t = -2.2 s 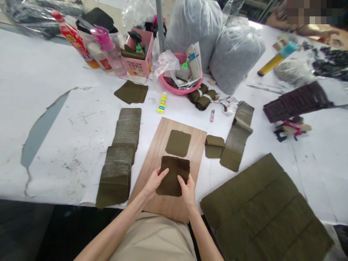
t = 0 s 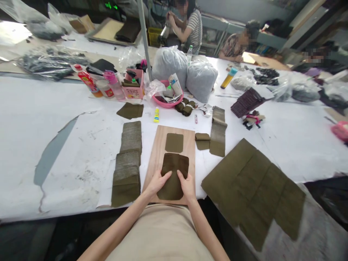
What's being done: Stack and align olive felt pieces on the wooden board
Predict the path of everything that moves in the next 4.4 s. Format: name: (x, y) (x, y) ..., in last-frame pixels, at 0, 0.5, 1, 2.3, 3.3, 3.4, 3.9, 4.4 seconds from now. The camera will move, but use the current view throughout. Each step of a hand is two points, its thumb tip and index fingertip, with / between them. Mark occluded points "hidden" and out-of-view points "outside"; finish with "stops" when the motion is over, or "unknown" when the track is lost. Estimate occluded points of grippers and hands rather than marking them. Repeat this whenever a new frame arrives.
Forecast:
stack of olive felt pieces: (173, 176) (174, 199) (174, 225) (191, 208) (191, 214) (192, 214) (193, 214) (192, 205)
left hand: (173, 172)/(174, 171) (161, 167)/(170, 172) (155, 159)/(175, 158) (193, 202)/(192, 200) (194, 200)/(191, 193) (195, 200)/(193, 195) (196, 200)/(193, 193) (195, 195)/(192, 190)

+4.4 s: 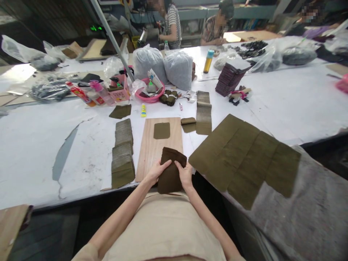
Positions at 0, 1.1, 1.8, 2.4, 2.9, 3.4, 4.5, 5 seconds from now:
stack of olive felt pieces: (171, 171) (173, 168) (175, 171) (174, 168) (174, 167) (172, 167) (164, 159) (164, 157)
right hand: (176, 162)/(177, 159) (177, 162)/(175, 160) (178, 164)/(176, 162) (177, 164)/(177, 159) (178, 163)/(178, 161) (176, 165)/(175, 162) (167, 155)/(174, 148) (170, 156)/(171, 153)

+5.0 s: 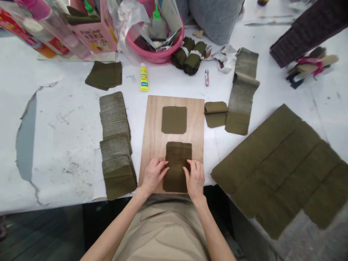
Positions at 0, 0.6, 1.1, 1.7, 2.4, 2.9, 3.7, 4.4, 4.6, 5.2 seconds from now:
left hand: (167, 168)/(168, 164) (165, 162)/(166, 161) (166, 154)/(165, 154) (166, 154)/(165, 154) (166, 182)/(164, 181) (169, 186)/(170, 182) (171, 190)/(166, 190) (171, 189)/(171, 182) (172, 189)/(173, 182) (164, 183)/(164, 178)
right hand: (186, 167)/(187, 160) (178, 170)/(177, 161) (173, 179)/(169, 167) (170, 192)/(164, 180) (174, 176)/(169, 165) (175, 176)/(169, 165) (174, 176)/(168, 166) (174, 176)/(167, 169) (175, 176)/(166, 171) (176, 175)/(168, 172)

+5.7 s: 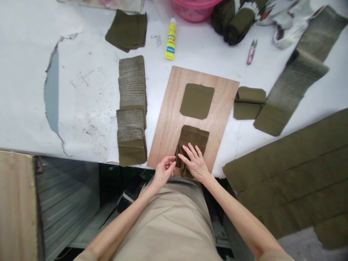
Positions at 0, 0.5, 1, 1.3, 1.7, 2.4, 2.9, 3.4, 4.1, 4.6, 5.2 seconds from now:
left hand: (177, 163)/(176, 158) (177, 163)/(176, 158) (176, 163)/(176, 159) (177, 162)/(176, 159) (177, 162)/(174, 159) (177, 168)/(176, 173) (176, 168)/(177, 171) (178, 165)/(179, 160) (180, 163)/(178, 162) stops

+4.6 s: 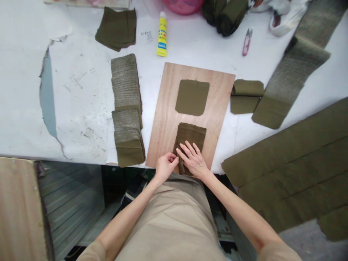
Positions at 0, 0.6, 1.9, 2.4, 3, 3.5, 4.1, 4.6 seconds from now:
left hand: (178, 158)/(177, 161) (175, 159)/(175, 161) (176, 159)/(176, 158) (174, 160)/(177, 157) (173, 169)/(173, 170) (180, 164)/(175, 162) (177, 162)/(174, 161) (172, 162)/(173, 157)

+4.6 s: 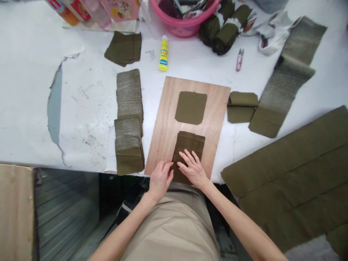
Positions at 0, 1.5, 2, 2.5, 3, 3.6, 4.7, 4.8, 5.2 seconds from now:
left hand: (171, 170)/(172, 165) (173, 165)/(173, 159) (173, 165)/(174, 158) (173, 165)/(174, 159) (173, 165)/(174, 159) (176, 159)/(179, 156) (176, 159)/(178, 157) stops
right hand: (182, 167)/(178, 164) (183, 161)/(183, 159) (183, 161)/(183, 160) (183, 161)/(185, 160) (184, 160)/(186, 161) (184, 161)/(186, 162) (191, 162)/(190, 162) (192, 163)/(192, 161) (199, 165)/(201, 163)

